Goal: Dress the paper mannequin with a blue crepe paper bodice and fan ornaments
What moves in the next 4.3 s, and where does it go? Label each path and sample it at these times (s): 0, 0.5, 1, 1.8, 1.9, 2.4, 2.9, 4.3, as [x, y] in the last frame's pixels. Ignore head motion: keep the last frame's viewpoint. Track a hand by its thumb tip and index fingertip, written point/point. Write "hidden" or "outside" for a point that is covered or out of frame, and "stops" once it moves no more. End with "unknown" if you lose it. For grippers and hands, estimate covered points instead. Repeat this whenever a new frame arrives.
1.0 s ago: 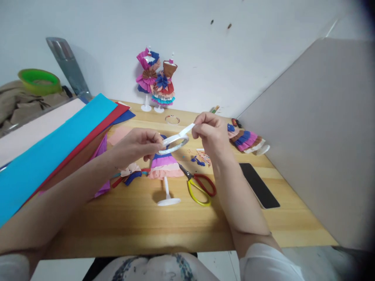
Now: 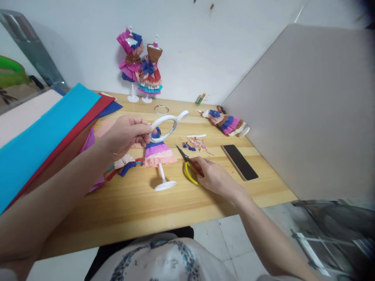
white double-sided tape roll: [163, 129] [163, 132] [169, 136] [165, 130] [166, 131] [175, 138] [175, 136] [164, 126]
scissors with red and yellow handles: [189, 166] [208, 158] [198, 155] [191, 162] [191, 164] [195, 165] stops
short white tape strip: [183, 115] [183, 118] [189, 127] [173, 145] stops
left hand: [154, 131]/[151, 134] [157, 136]/[153, 139] [160, 143]/[157, 145] [157, 134]/[154, 138] [156, 136]/[154, 139] [161, 146]/[156, 148] [157, 143]/[156, 148] [160, 133]/[155, 136]
right hand: [198, 173]/[192, 164] [207, 171]/[200, 150] [189, 155]/[191, 154] [191, 164]/[190, 162] [193, 163]/[192, 162] [180, 133]/[180, 137] [186, 129]/[182, 131] [199, 170]/[197, 160]

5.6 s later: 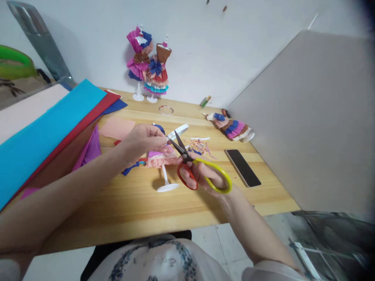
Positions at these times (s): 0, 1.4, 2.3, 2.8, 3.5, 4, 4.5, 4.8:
white double-sided tape roll: [178, 132] [172, 128] [170, 123] [172, 134] [179, 143] [178, 133] [176, 135] [176, 135]
scissors with red and yellow handles: [196, 166] [192, 169] [194, 176] [196, 181] stops
thin sliver of double-sided tape: hidden hidden hidden hidden hidden [156, 124] [167, 135] [167, 136]
left hand: [171, 143]/[165, 143] [166, 138]/[165, 140] [163, 135]/[164, 135] [163, 145]/[163, 147] [162, 148]/[161, 148] [158, 128]/[157, 132] [164, 137]/[162, 140] [164, 138]/[163, 141]
right hand: [201, 163]/[181, 165] [186, 170]/[179, 167] [197, 178]/[195, 172] [205, 139]/[199, 129] [186, 140]/[181, 141] [180, 131]/[177, 133] [166, 143]/[167, 136] [167, 139]/[168, 145]

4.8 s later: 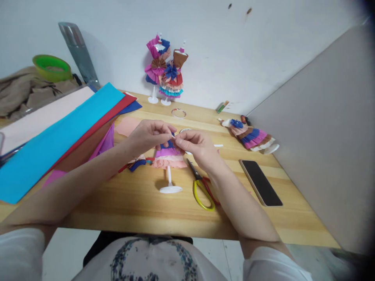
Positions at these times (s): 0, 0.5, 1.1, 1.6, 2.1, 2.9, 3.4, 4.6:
cream and blue pleated paper fan ornament with ribbons: [137, 163] [137, 163] [137, 163] [137, 163] [135, 161] [147, 147] [155, 158] [158, 163]
thin sliver of double-sided tape: [174, 137] [176, 139] [176, 139] [188, 142] [181, 146] [172, 153] [168, 156] [162, 162]
left hand: [171, 138]/[169, 142] [173, 139]/[171, 144] [171, 137]/[171, 146] [157, 121]/[156, 134] [136, 155]/[133, 159] [147, 143]/[137, 147] [156, 152]/[157, 156] [159, 163]/[161, 162]
right hand: [173, 139]/[174, 146] [178, 137]/[180, 141] [180, 135]/[182, 146] [192, 130]/[194, 138] [183, 138]/[185, 147] [173, 149]/[178, 156] [172, 153]/[173, 161] [166, 161]/[165, 166]

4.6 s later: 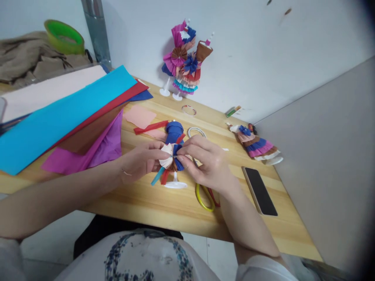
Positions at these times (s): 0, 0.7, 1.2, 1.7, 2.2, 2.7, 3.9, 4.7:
cream and blue pleated paper fan ornament with ribbons: [171, 156] [165, 157] [164, 155] [161, 155] [161, 154] [160, 154] [158, 155] [157, 156]
left hand: [172, 156]/[172, 156] [171, 156]/[171, 159] [172, 154]/[173, 155] [173, 153]/[168, 157] [171, 156]/[167, 152] [172, 155]/[168, 154] [170, 158]/[165, 158] [170, 158]/[164, 159]
right hand: [180, 154]/[177, 160] [176, 155]/[175, 161] [175, 154]/[174, 162] [172, 156]/[171, 164] [172, 155]/[172, 164] [171, 156]/[172, 165] [168, 157]/[170, 160] [168, 156]/[168, 159]

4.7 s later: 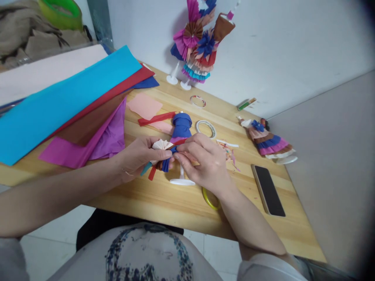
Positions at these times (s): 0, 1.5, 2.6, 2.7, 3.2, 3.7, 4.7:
cream and blue pleated paper fan ornament with ribbons: [166, 151] [163, 146] stops
left hand: [180, 155]/[173, 155] [176, 147]/[171, 150] [176, 148]/[172, 149] [176, 148]/[173, 150] [176, 148]/[175, 147] [176, 147]/[173, 147] [173, 148]/[171, 145]
right hand: [177, 152]/[177, 155] [176, 154]/[169, 155] [174, 153]/[166, 153] [175, 153]/[166, 153] [179, 151]/[169, 152] [178, 153]/[167, 153] [182, 152]/[173, 149]

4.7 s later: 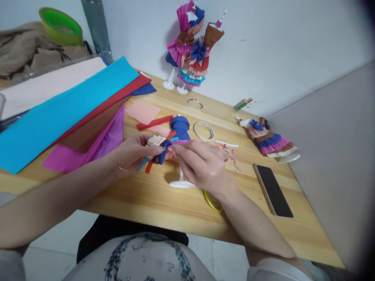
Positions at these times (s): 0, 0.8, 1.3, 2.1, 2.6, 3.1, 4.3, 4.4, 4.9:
white double-sided tape roll: [204, 131] [204, 131] [204, 131] [204, 131] [204, 131] [205, 130] [205, 117] [205, 117] [203, 119]
cream and blue pleated paper fan ornament with ribbons: [160, 148] [159, 154] [158, 163] [144, 159] [147, 158] [144, 156] stops
left hand: [170, 150]/[168, 147] [165, 160]/[173, 144] [168, 159]/[172, 149] [152, 153]/[153, 146] [158, 143]/[152, 147] [196, 129]/[185, 135] [198, 113]/[190, 118] [197, 112]/[190, 117] [198, 116]/[191, 119]
right hand: [178, 154]/[170, 152] [165, 161]/[163, 148] [170, 159]/[166, 156] [216, 128]/[211, 126] [216, 137]/[209, 137] [215, 140]/[208, 139] [231, 116]/[224, 113] [229, 117]/[223, 113] [234, 118]/[227, 118]

